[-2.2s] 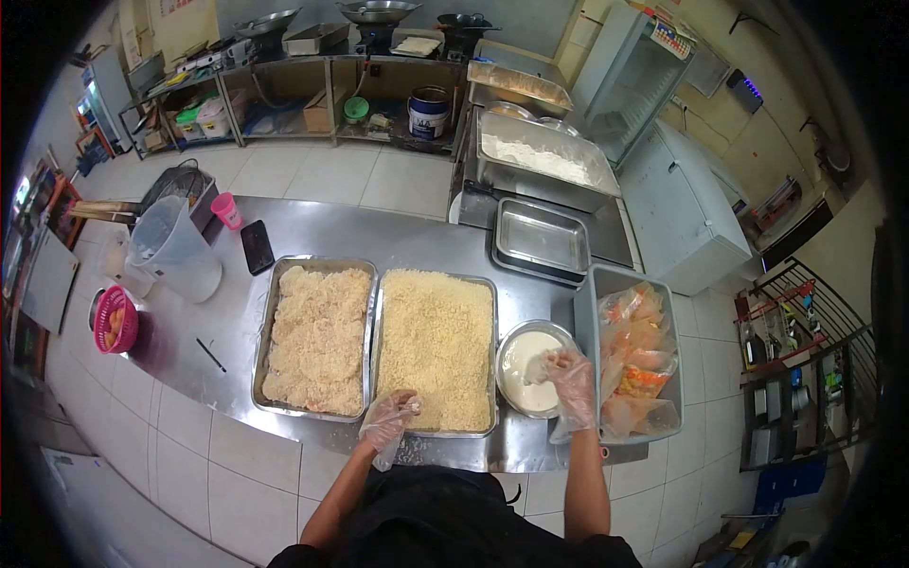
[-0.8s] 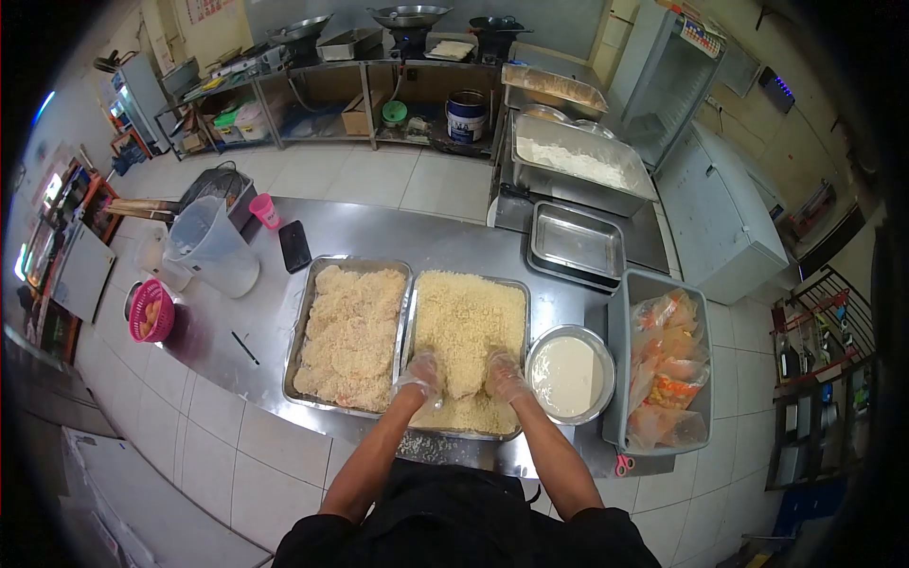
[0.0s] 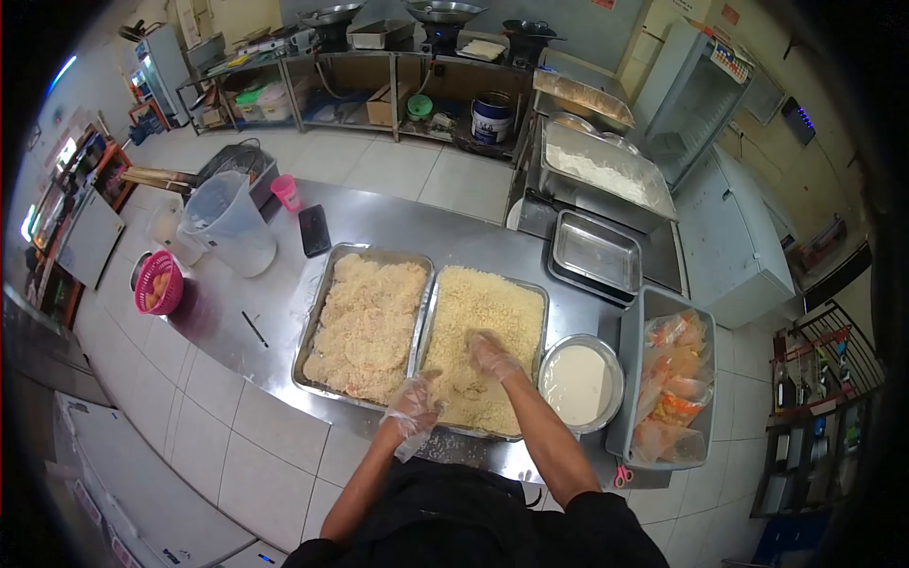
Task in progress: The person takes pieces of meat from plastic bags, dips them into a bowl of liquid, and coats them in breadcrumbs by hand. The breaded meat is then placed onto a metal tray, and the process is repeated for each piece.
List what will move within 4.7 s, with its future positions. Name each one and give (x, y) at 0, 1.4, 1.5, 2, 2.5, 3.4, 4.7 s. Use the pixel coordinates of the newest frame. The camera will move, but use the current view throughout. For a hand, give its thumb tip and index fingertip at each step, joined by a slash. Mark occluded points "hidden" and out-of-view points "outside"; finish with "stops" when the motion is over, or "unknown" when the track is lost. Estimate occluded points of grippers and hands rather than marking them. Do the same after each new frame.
piece of chicken meat: (485, 362) (485, 362) (482, 360) (468, 353) (456, 347) hidden hidden
left hand: (440, 403)/(436, 373) (483, 390)/(477, 352) (479, 376)/(477, 341) (435, 403)/(432, 366) (405, 415)/(399, 381) (384, 338)/(377, 314) (416, 290)/(418, 268)
right hand: (469, 339)/(466, 351) (488, 394)/(493, 371) (500, 381)/(503, 358) (478, 346)/(477, 344) (482, 360)/(483, 330) (494, 331)/(494, 315) (660, 451)/(662, 443)

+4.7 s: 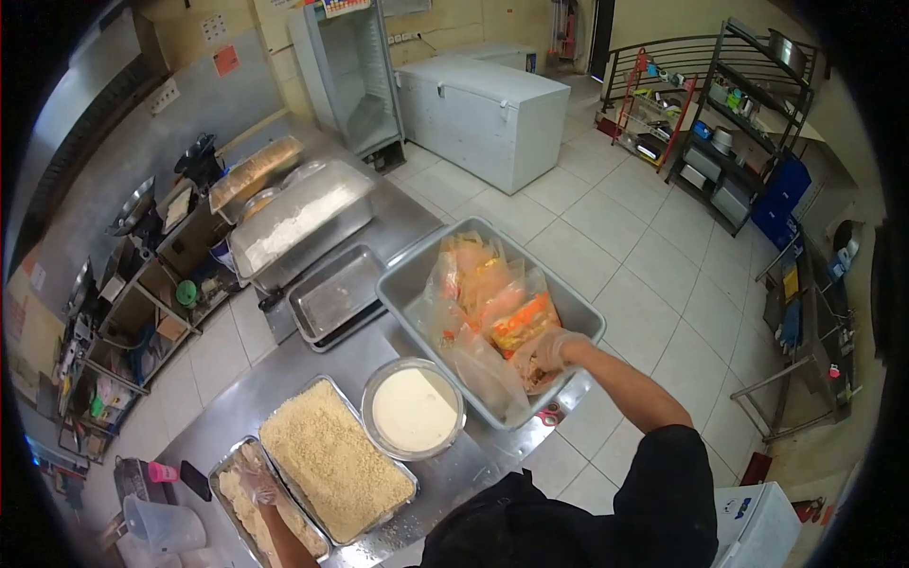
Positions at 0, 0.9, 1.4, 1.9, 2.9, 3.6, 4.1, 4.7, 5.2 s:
piece of chicken meat: (534, 369) (561, 357) (514, 383) (419, 425) (407, 423) (382, 416) (367, 430) (358, 454) (314, 492)
left hand: (262, 464)/(247, 450) (343, 444)/(340, 418) (463, 423)/(447, 391) (424, 428)/(416, 415) (394, 433)/(381, 425) (345, 502)/(336, 495) (363, 502)/(357, 495) (345, 501)/(335, 489) (302, 502)/(291, 490)
right hand: (545, 371)/(544, 359) (576, 353)/(571, 346) (521, 372)/(513, 365) (443, 405)/(441, 397) (416, 400)/(414, 396) (395, 390)/(396, 386) (395, 400)/(396, 391) (372, 432)/(372, 423) (355, 471)/(352, 459)

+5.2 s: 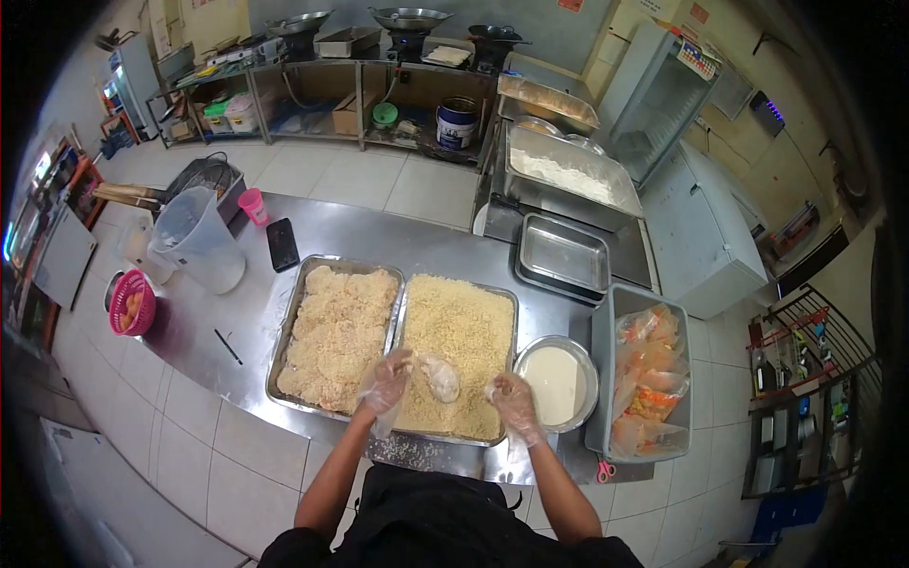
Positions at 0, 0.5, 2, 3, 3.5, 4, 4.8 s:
piece of chicken meat: (439, 378) (439, 378) (439, 378) (439, 378) hidden hidden (405, 364)
left hand: (410, 368)/(408, 350) (453, 323)/(453, 291) (424, 418)/(410, 391) (442, 420)/(421, 378) (436, 378)/(428, 342) (409, 408)/(413, 381) (341, 428)/(336, 403)
right hand: (492, 389)/(496, 379) (466, 326)/(479, 294) (434, 364)/(434, 362) (460, 421)/(478, 385) (468, 366)/(472, 350) (440, 351)/(445, 348) (403, 377)/(397, 350)

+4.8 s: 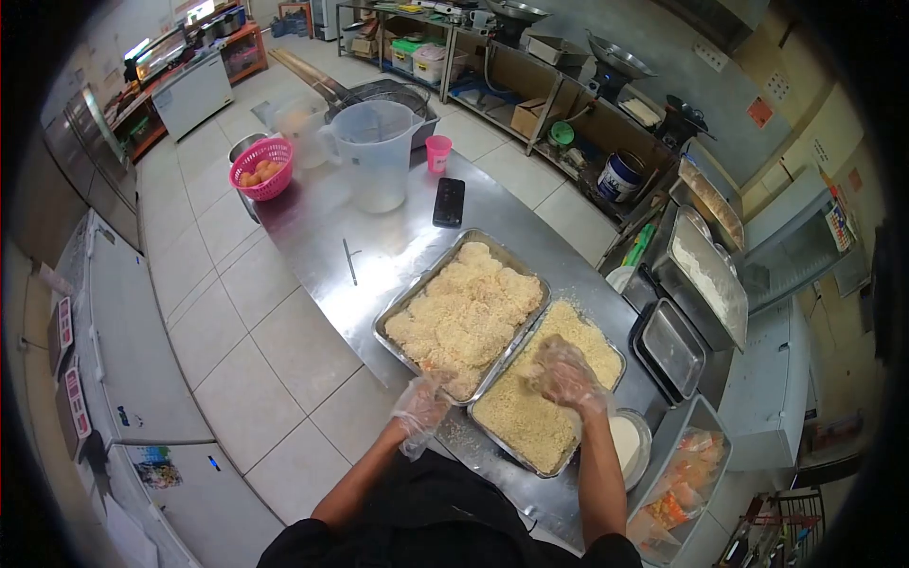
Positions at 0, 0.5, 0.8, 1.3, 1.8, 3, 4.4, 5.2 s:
piece of chicken meat: (540, 375) (466, 341) hidden hidden hidden hidden hidden hidden
piece of chicken meat: hidden hidden hidden hidden (645, 538) (616, 476) (614, 459) (630, 454)
left hand: (443, 398)/(452, 375) (389, 358)/(388, 336) (424, 338)/(411, 312) (452, 326)/(441, 306) (573, 401)/(568, 379) (615, 482)/(611, 472) (589, 467)/(589, 460) (547, 448)/(549, 441)
right hand: (532, 385)/(540, 358) (489, 366)/(488, 349) (601, 423)/(606, 412) (657, 548)/(656, 549) (658, 536)/(656, 533) (648, 479)/(645, 474) (621, 455)/(621, 457) (640, 453)/(640, 453)

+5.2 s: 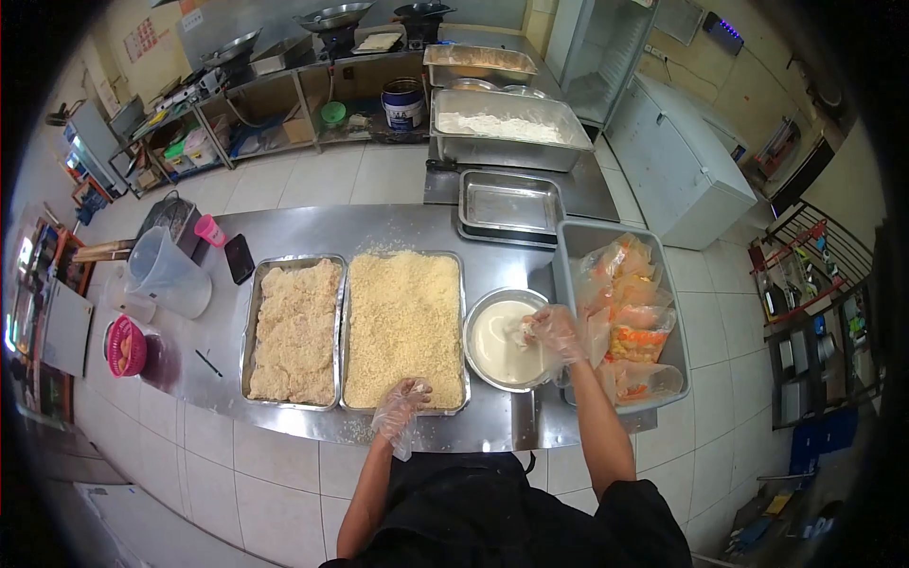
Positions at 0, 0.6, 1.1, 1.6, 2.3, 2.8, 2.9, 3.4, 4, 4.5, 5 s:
piece of chicken meat: (520, 332) (500, 330) (502, 327) (502, 337) (494, 346) (422, 335) (388, 323) (361, 340) stops
left hand: (417, 390)/(421, 382) (410, 391)/(414, 383) (413, 393)/(417, 383) (408, 390)/(412, 379) (407, 390)/(410, 381) (394, 380)/(397, 373) (385, 374)/(389, 368) (374, 321)/(372, 295) (374, 357)/(381, 325) (388, 374)/(359, 331) (366, 387)/(339, 357)
right hand: (527, 325)/(531, 324) (517, 321)/(526, 322) (546, 314)/(549, 317) (540, 324)/(541, 326) (525, 332)/(528, 333) (463, 325)/(466, 319) (441, 322)/(443, 316) (419, 325)/(413, 297) (408, 345)/(398, 304) (412, 357)/(409, 325) (391, 336)/(391, 331)

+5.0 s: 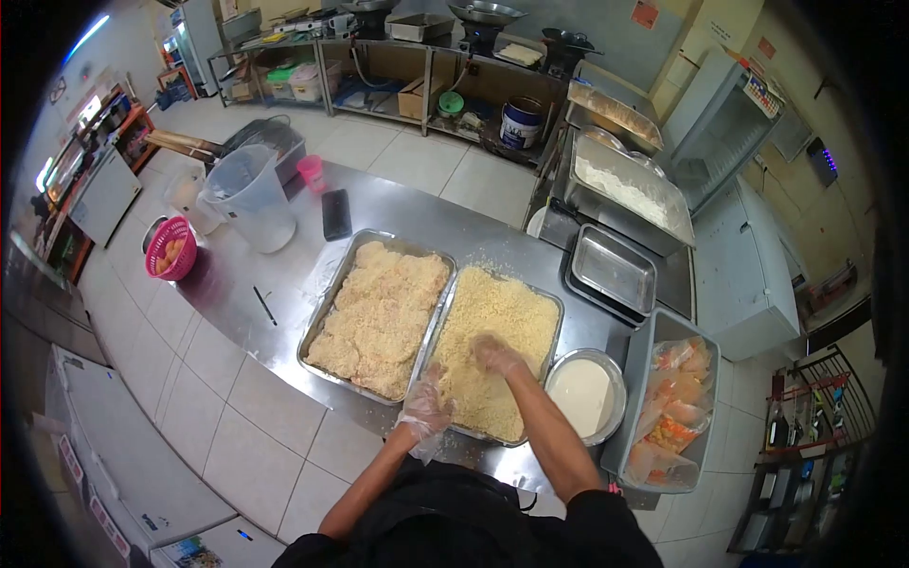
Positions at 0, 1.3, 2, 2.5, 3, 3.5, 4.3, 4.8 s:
piece of chicken meat: (500, 369) (500, 369) (495, 347) (493, 336) (419, 315) (378, 321) hidden hidden
left hand: (449, 400)/(434, 362) (474, 405)/(462, 365) (459, 394)/(445, 358) (450, 411)/(439, 378) (394, 409)/(382, 379) (348, 393)/(333, 371) (362, 329)/(358, 312) (420, 345)/(409, 321)
right hand: (473, 353)/(473, 348) (484, 405)/(508, 377) (482, 345)/(485, 342) (490, 345)/(494, 329) (439, 329)/(426, 294) (415, 350)/(410, 335) (684, 469)/(682, 461) (655, 466)/(655, 459)

